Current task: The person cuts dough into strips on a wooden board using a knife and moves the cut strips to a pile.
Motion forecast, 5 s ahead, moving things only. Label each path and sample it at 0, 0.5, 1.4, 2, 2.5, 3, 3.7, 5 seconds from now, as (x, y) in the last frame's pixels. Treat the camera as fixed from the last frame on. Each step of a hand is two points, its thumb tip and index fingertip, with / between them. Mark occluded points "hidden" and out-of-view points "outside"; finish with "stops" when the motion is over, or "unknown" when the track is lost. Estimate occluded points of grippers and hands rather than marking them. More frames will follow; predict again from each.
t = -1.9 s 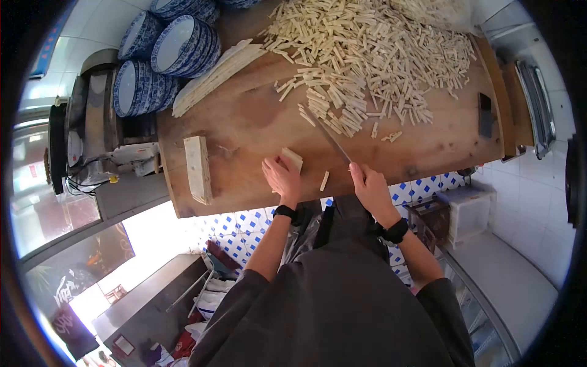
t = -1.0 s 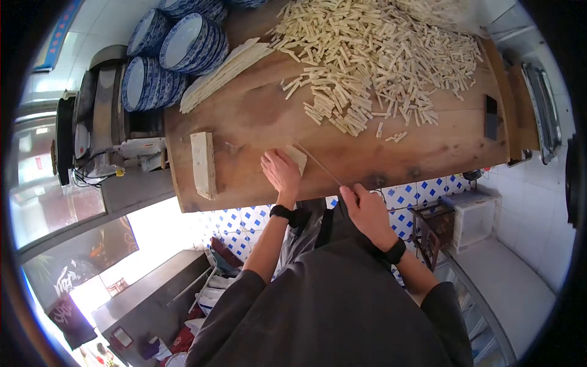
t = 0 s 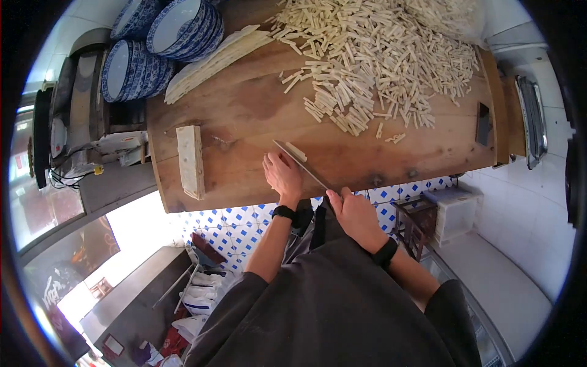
metal cleaver knife: (303, 166) (284, 148) (256, 127) (334, 156) (299, 164) (297, 164) (271, 147) (303, 140)
right hand: (331, 193)/(346, 204) (309, 174)/(330, 187) (272, 147)/(291, 156) (344, 171)/(354, 178) (330, 189)/(348, 194) (329, 185)/(351, 191) (294, 164)/(319, 171) (338, 167)/(356, 171)

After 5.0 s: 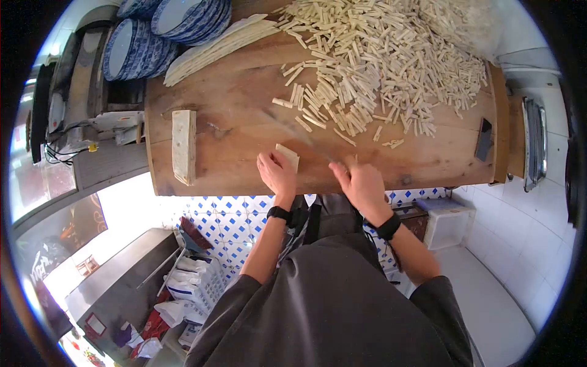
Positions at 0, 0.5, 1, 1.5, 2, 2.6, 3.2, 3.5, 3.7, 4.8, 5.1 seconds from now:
metal cleaver knife: (298, 136) (289, 164) (287, 164) (288, 164) (284, 156) (262, 142) (257, 140) (297, 161) (283, 146) (289, 166) (295, 168)
left hand: (276, 151)/(274, 158) (289, 159)/(271, 151) (288, 156)/(271, 151) (286, 156)/(270, 155) (279, 156)/(274, 160) (280, 163)/(275, 164) (279, 158)/(274, 163) (275, 152)/(274, 160) (276, 151)/(274, 160) (278, 157)/(273, 161) (280, 160)/(275, 163)
right hand: (331, 167)/(348, 173) (316, 190)/(338, 188) (313, 191)/(335, 190) (317, 191)/(336, 196) (312, 180)/(334, 189) (284, 162)/(308, 171) (287, 161)/(302, 163) (325, 178)/(339, 182) (311, 163)/(328, 168) (326, 191)/(338, 192) (332, 194)/(346, 196)

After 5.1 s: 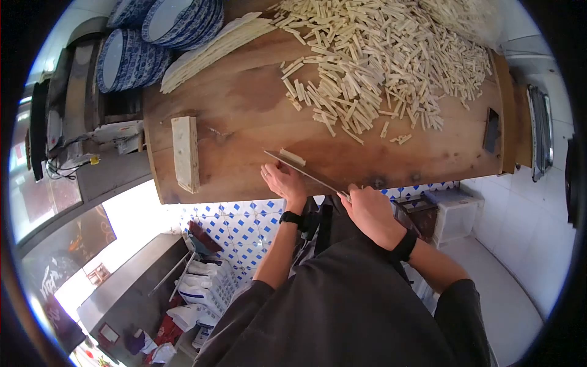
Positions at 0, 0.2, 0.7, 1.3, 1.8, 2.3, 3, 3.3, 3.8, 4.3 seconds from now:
metal cleaver knife: (301, 171) (297, 167) (273, 152) (250, 138) (323, 165) (317, 138) (283, 164) (288, 167) (294, 170) (295, 170)
right hand: (341, 196)/(355, 197) (337, 192)/(351, 193) (307, 173)/(321, 175) (281, 155)/(298, 161) (337, 178)/(351, 185) (332, 158)/(350, 166) (322, 194)/(336, 195) (328, 192)/(342, 196) (332, 196)/(348, 202) (335, 195)/(349, 197)

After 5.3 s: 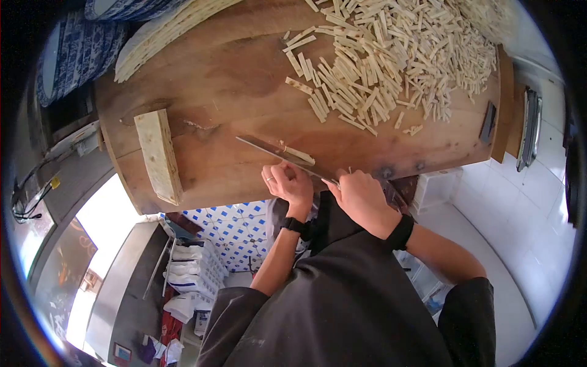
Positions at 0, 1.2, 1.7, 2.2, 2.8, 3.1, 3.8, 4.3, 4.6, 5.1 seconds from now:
metal cleaver knife: (279, 153) (350, 133) (309, 184) (311, 182) (309, 177) (298, 170) (277, 156) (254, 141) (322, 158) (312, 180)
small stack of dough sheets: (295, 159) (300, 166) (298, 163) (298, 163) (298, 164) (296, 164) (293, 171) (291, 162) (300, 169) (294, 172)
right hand: (327, 183)/(345, 184) (375, 167)/(383, 174) (351, 210)/(362, 208) (353, 208)/(365, 208) (352, 201)/(366, 203) (343, 196)/(360, 200) (319, 182)/(333, 180) (302, 167)/(316, 168) (358, 178)/(371, 180) (354, 201)/(367, 201)

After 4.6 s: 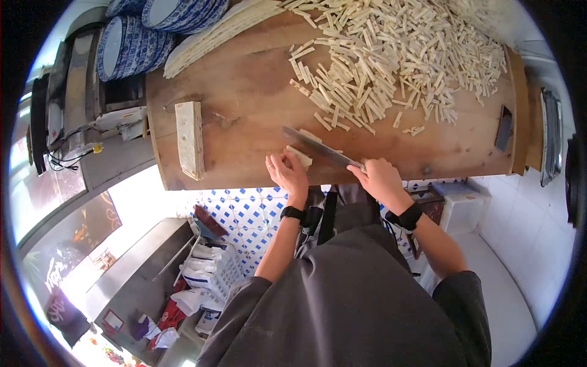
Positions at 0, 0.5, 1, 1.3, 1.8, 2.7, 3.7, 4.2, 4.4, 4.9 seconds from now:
metal cleaver knife: (318, 148) (301, 159) (299, 167) (300, 166) (288, 153) (267, 143) (304, 160) (294, 165) (293, 165) (287, 159)
left hand: (288, 150)/(285, 158) (285, 154)/(283, 160) (286, 156)/(283, 160) (286, 154)/(285, 160) (286, 156)/(286, 165) (288, 163)/(287, 166) (287, 156)/(284, 165) (288, 157)/(283, 163) stops
right hand: (350, 167)/(366, 173) (341, 184)/(355, 188) (339, 191)/(352, 193) (338, 192)/(352, 194) (328, 182)/(341, 185) (305, 169)/(314, 168) (341, 184)/(355, 188) (334, 194)/(347, 196) (334, 195)/(346, 196) (326, 187)/(338, 189)

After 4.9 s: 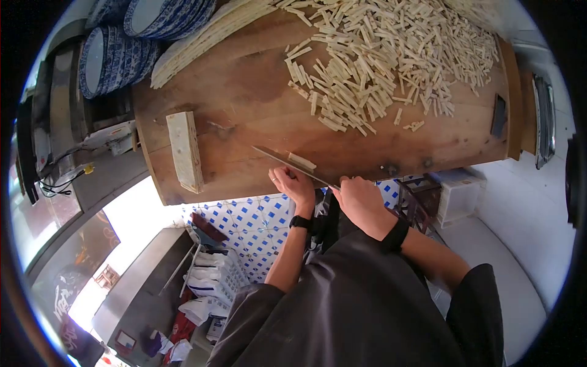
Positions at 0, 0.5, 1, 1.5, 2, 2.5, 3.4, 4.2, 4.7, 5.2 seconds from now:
metal cleaver knife: (292, 165) (277, 156) (250, 141) (342, 144) (303, 171) (300, 177) (282, 165) (247, 139) (339, 141) (307, 164)
left hand: (289, 166)/(290, 173) (291, 171)/(290, 175) (291, 163)/(289, 173) (289, 163)/(288, 170) (289, 167)/(287, 172) (295, 168)/(286, 170) (290, 171)/(289, 176) (293, 167)/(291, 176) (289, 165)/(289, 172) (294, 157)/(294, 162)
right hand: (334, 192)/(347, 192) (314, 181)/(327, 180) (287, 164)/(299, 168) (362, 172)/(374, 179) (342, 196)/(355, 197) (340, 205)/(351, 202) (323, 194)/(335, 193) (283, 164)/(299, 169) (361, 174)/(375, 182) (349, 189)/(362, 192)

